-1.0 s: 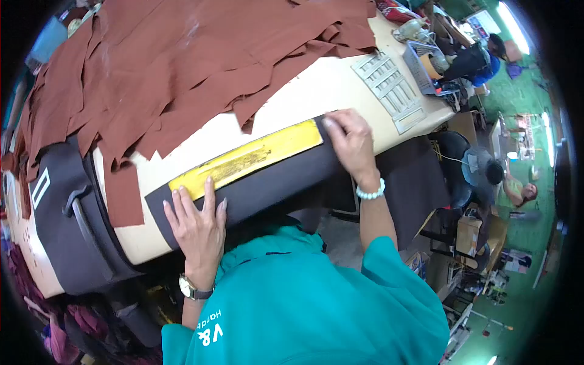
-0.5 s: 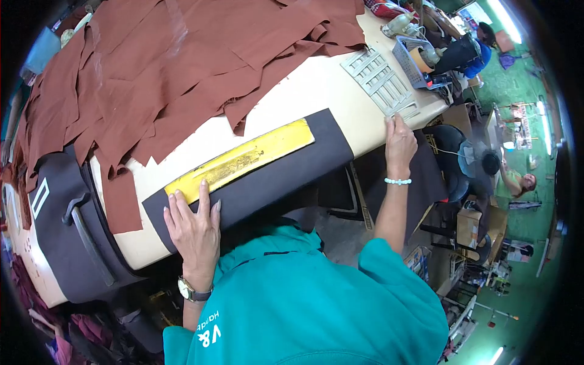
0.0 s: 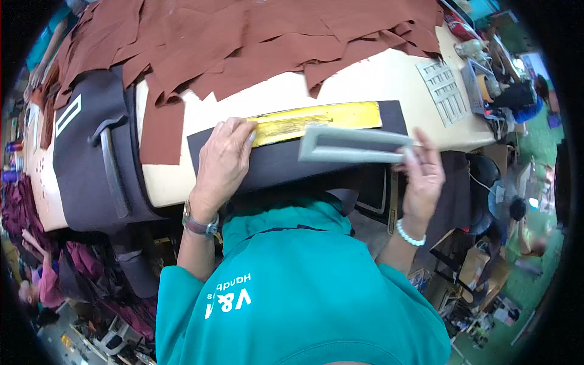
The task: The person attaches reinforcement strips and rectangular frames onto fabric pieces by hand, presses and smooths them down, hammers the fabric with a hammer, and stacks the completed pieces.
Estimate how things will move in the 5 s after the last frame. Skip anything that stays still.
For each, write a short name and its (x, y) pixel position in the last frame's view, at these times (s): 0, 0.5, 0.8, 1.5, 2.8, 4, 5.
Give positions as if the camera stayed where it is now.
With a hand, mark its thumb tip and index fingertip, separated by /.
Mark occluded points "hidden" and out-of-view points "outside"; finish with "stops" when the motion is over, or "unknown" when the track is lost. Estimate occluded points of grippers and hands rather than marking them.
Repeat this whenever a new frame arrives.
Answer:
dark fabric piece: (287, 167) (287, 167) (287, 167) (287, 167) (287, 167) (287, 167) (286, 147)
pale rectangular frame: (356, 146) (302, 153) (301, 152) (305, 150) (307, 154) (308, 151) (293, 160)
left hand: (252, 139)/(254, 121) (253, 161)/(241, 107) (257, 163)/(243, 108) (257, 162)/(245, 110) (268, 193)/(274, 167) (243, 188)/(226, 161) (213, 188)/(188, 164)
right hand: (411, 151)/(417, 131) (353, 146)/(365, 123) (353, 144)/(365, 122) (356, 142)/(373, 123) (340, 160)/(346, 132) (365, 140)/(383, 117) (383, 131)/(386, 131)

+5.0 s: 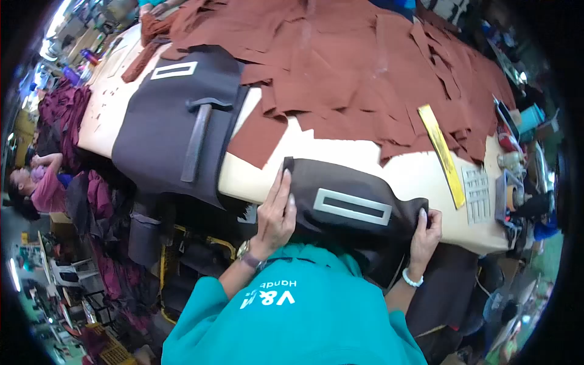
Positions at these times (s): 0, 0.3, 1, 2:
dark fabric piece: (351, 196) (203, 203) (177, 123) (191, 127)
pale rectangular frame: (353, 207) (195, 219) (161, 70) (179, 71)
left hand: (289, 199)/(283, 171) (111, 235)/(80, 214) (130, 76)/(115, 64) (196, 63)/(171, 64)
right hand: (422, 210)/(424, 212) (327, 166)/(337, 133) (216, 56)/(230, 35) (226, 107)/(228, 98)

